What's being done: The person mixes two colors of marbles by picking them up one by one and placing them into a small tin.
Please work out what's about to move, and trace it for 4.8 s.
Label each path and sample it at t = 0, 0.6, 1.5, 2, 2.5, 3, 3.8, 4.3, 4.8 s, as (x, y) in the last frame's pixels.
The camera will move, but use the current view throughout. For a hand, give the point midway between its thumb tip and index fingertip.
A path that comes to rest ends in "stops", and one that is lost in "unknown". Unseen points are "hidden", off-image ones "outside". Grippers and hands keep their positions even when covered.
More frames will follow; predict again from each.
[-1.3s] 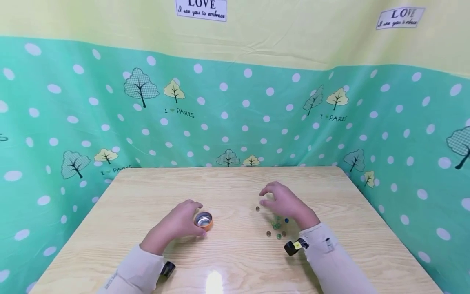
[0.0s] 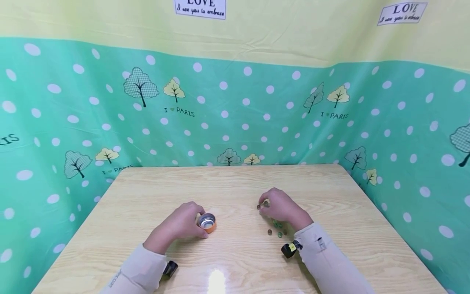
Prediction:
small orange metal tin: (207, 222) (208, 222) (210, 224) (211, 225) (214, 226) (217, 227) stops
reddish-brown glass marble: (258, 207) (258, 207) (257, 208) (258, 207) (254, 204) (246, 206) (235, 217) (229, 220) (225, 223)
left hand: (202, 230) (203, 230) (205, 231) (207, 232) (209, 233) (214, 234) (217, 236) stops
right hand: (257, 210) (257, 211) (254, 212) (255, 212) (251, 208) (243, 210) (232, 220) (226, 224) (222, 227)

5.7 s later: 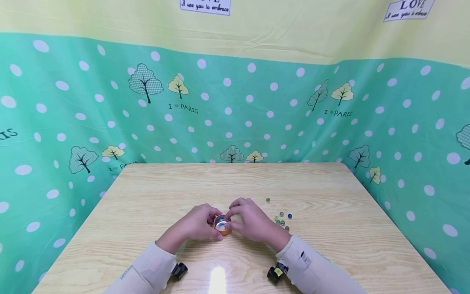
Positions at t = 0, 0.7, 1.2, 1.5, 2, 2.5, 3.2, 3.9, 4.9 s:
right hand: (222, 225) (224, 224) (230, 216) (234, 211) (244, 204) (253, 201) (263, 197) (266, 197) (266, 203)

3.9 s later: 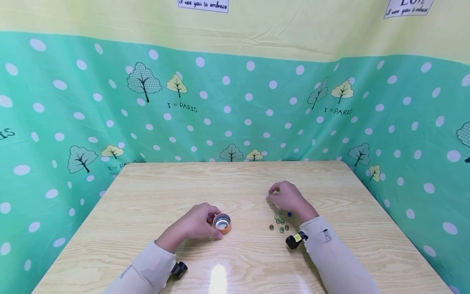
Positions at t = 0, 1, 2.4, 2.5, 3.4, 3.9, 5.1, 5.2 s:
olive-green glass marble: (268, 199) (268, 199) (266, 199) (266, 199) (262, 197) (260, 198) (253, 200) (252, 200)
right hand: (266, 195) (265, 202) (264, 201) (264, 202) (260, 200) (257, 201) (249, 203) (249, 204)

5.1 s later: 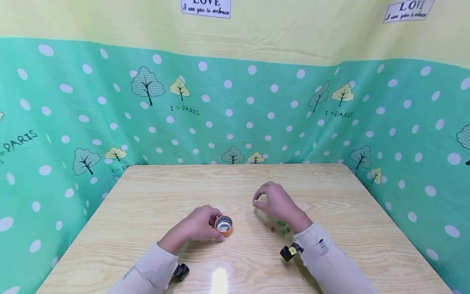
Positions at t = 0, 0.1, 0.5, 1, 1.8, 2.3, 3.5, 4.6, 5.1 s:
olive-green glass marble: (254, 202) (253, 202) (251, 204) (248, 205) (240, 212) (238, 214) (232, 220) (229, 223) (223, 229)
right hand: (251, 205) (250, 206) (248, 208) (244, 210) (237, 216) (234, 219) (227, 225) stops

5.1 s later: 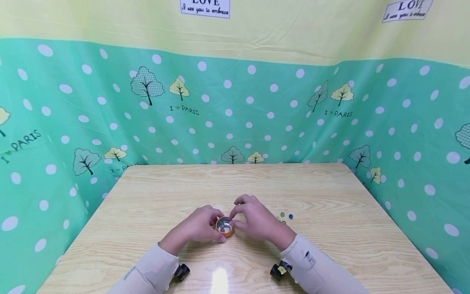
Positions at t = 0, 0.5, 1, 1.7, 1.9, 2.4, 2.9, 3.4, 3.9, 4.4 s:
right hand: (227, 224) (229, 223) (234, 220) (246, 210) (249, 207) (258, 204) (265, 202) (270, 205) (276, 205) (285, 212)

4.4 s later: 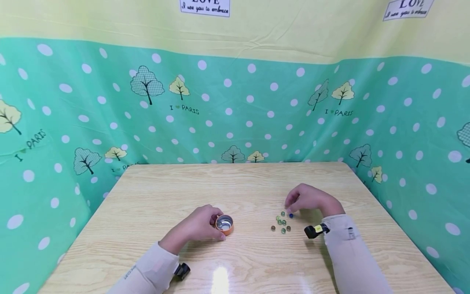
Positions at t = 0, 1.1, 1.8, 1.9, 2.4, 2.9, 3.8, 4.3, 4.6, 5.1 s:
dark blue glass marble: (291, 216) (291, 215) (289, 212) (288, 211) (284, 206) (284, 206) (281, 206) (276, 202) (273, 202) (268, 201)
right hand: (285, 211) (288, 220) (288, 216) (289, 214) (288, 209) (289, 209) (281, 209) (274, 206) (271, 205) (265, 205)

